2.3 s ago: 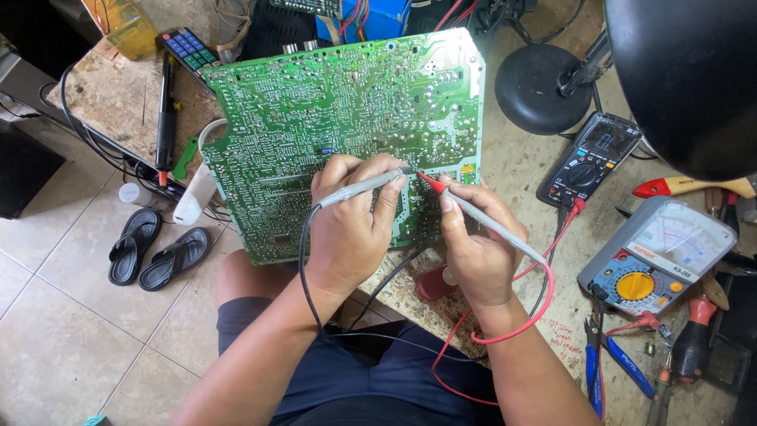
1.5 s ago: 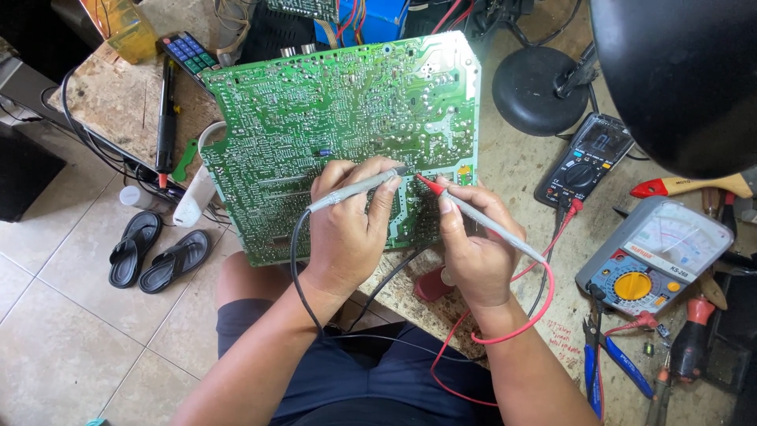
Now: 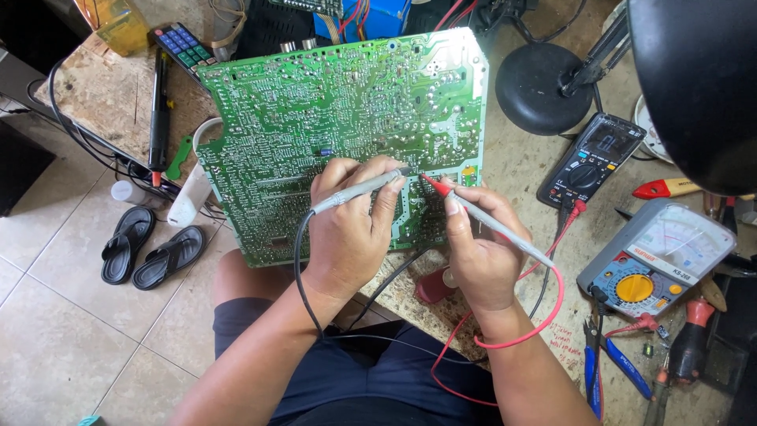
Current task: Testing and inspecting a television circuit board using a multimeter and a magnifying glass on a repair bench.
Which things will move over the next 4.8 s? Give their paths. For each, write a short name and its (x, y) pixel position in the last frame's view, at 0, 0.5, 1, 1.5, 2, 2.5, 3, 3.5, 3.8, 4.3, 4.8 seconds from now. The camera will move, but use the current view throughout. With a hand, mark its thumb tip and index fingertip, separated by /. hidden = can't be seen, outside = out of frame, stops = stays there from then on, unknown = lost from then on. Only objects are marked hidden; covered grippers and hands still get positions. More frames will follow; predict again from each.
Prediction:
black-tipped multimeter probe: (361, 189) (362, 189) (363, 188) (354, 190) (345, 189) (344, 188) (349, 188) (358, 188) (361, 189) (361, 188) (354, 190)

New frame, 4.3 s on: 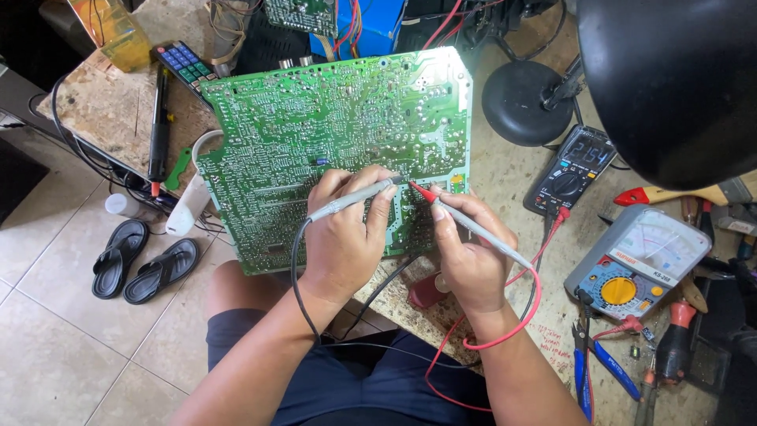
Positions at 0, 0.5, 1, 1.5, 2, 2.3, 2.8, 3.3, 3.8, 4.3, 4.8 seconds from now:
large television circuit board: (338, 159) (338, 159) (338, 159) (338, 159) (338, 159) (338, 159) (338, 159) (338, 189) (302, 288) (316, 201) (319, 170)
red-tipped multimeter probe: (471, 225) (472, 226) (473, 227) (475, 229) (578, 327) (610, 383) (542, 358) stops
black-tipped multimeter probe: (355, 198) (348, 200) (353, 197) (355, 196) (527, 339) (537, 339) (555, 338) stops
left hand: (393, 187)/(390, 175) (396, 187)/(392, 176) (394, 187)/(391, 177) (390, 190)/(388, 177) (484, 338)/(485, 317) (499, 375)/(501, 334) (207, 212)/(182, 172) (205, 239)/(201, 218) (72, 269)/(86, 248) (183, 217)/(184, 230) (204, 182)/(202, 203)
right hand: (434, 206)/(438, 197) (434, 206)/(437, 198) (434, 207)/(438, 198) (439, 210)/(443, 201) (540, 314)/(524, 291) (578, 416)/(559, 390) (568, 326)/(552, 299) (480, 224)/(482, 200) (507, 228)/(505, 226) (454, 176)/(461, 175) (451, 167)/(452, 165)

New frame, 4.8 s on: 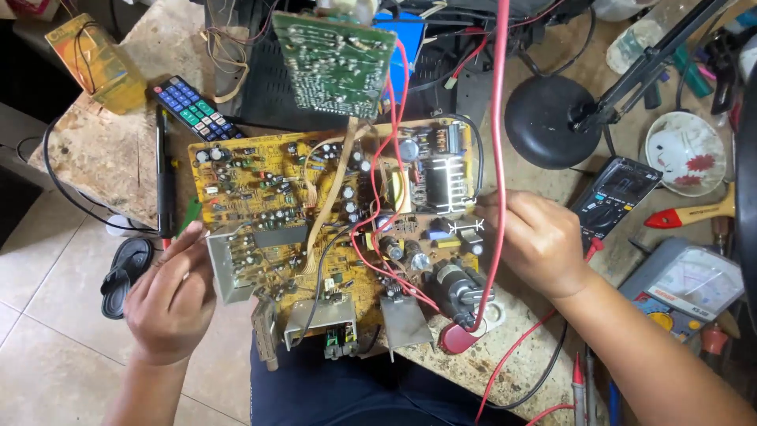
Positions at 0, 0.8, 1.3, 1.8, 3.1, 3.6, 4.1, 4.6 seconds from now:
white magnifying glass: (203, 286) (203, 286) (203, 286) (203, 286) (210, 247) (190, 260) (405, 261) (413, 265)
left hand: (216, 247)/(216, 269) (402, 246)/(430, 231) (398, 249)/(421, 232) (404, 249)/(427, 228) (208, 264)/(194, 235) (186, 305)/(144, 276) (355, 269)/(362, 241) (354, 275)/(363, 244)
right hand: (481, 215)/(483, 213) (597, 356)/(606, 355) (588, 353)/(596, 352) (505, 374)/(512, 355) (535, 393)/(535, 385) (525, 380)/(534, 373) (518, 375)/(525, 368) (526, 372)/(534, 358)

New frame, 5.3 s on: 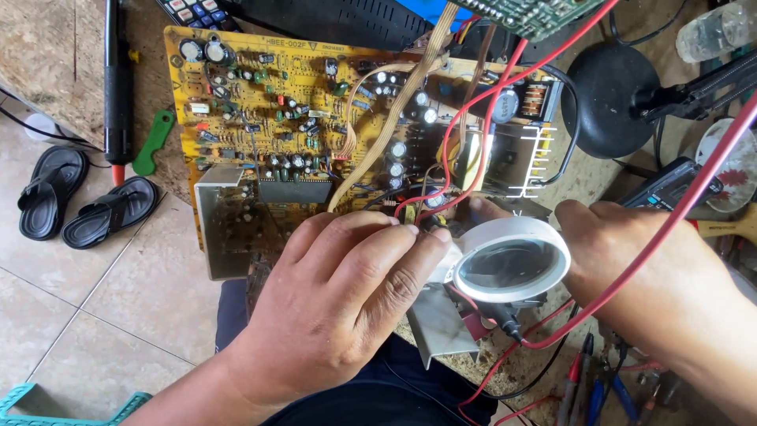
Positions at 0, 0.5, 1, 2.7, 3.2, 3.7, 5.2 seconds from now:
white magnifying glass: (485, 260) (490, 265) (491, 266) (501, 274) (496, 274) (488, 274) (498, 283)
left hand: (420, 272)/(444, 233) (418, 275)/(445, 235) (416, 276)/(442, 236) (417, 284)/(430, 241) (402, 289)/(429, 246) (406, 287)/(427, 248) (414, 294)/(433, 258)
right hand: (584, 250)/(583, 252) (533, 264)/(477, 190) (519, 284)/(474, 196) unknown

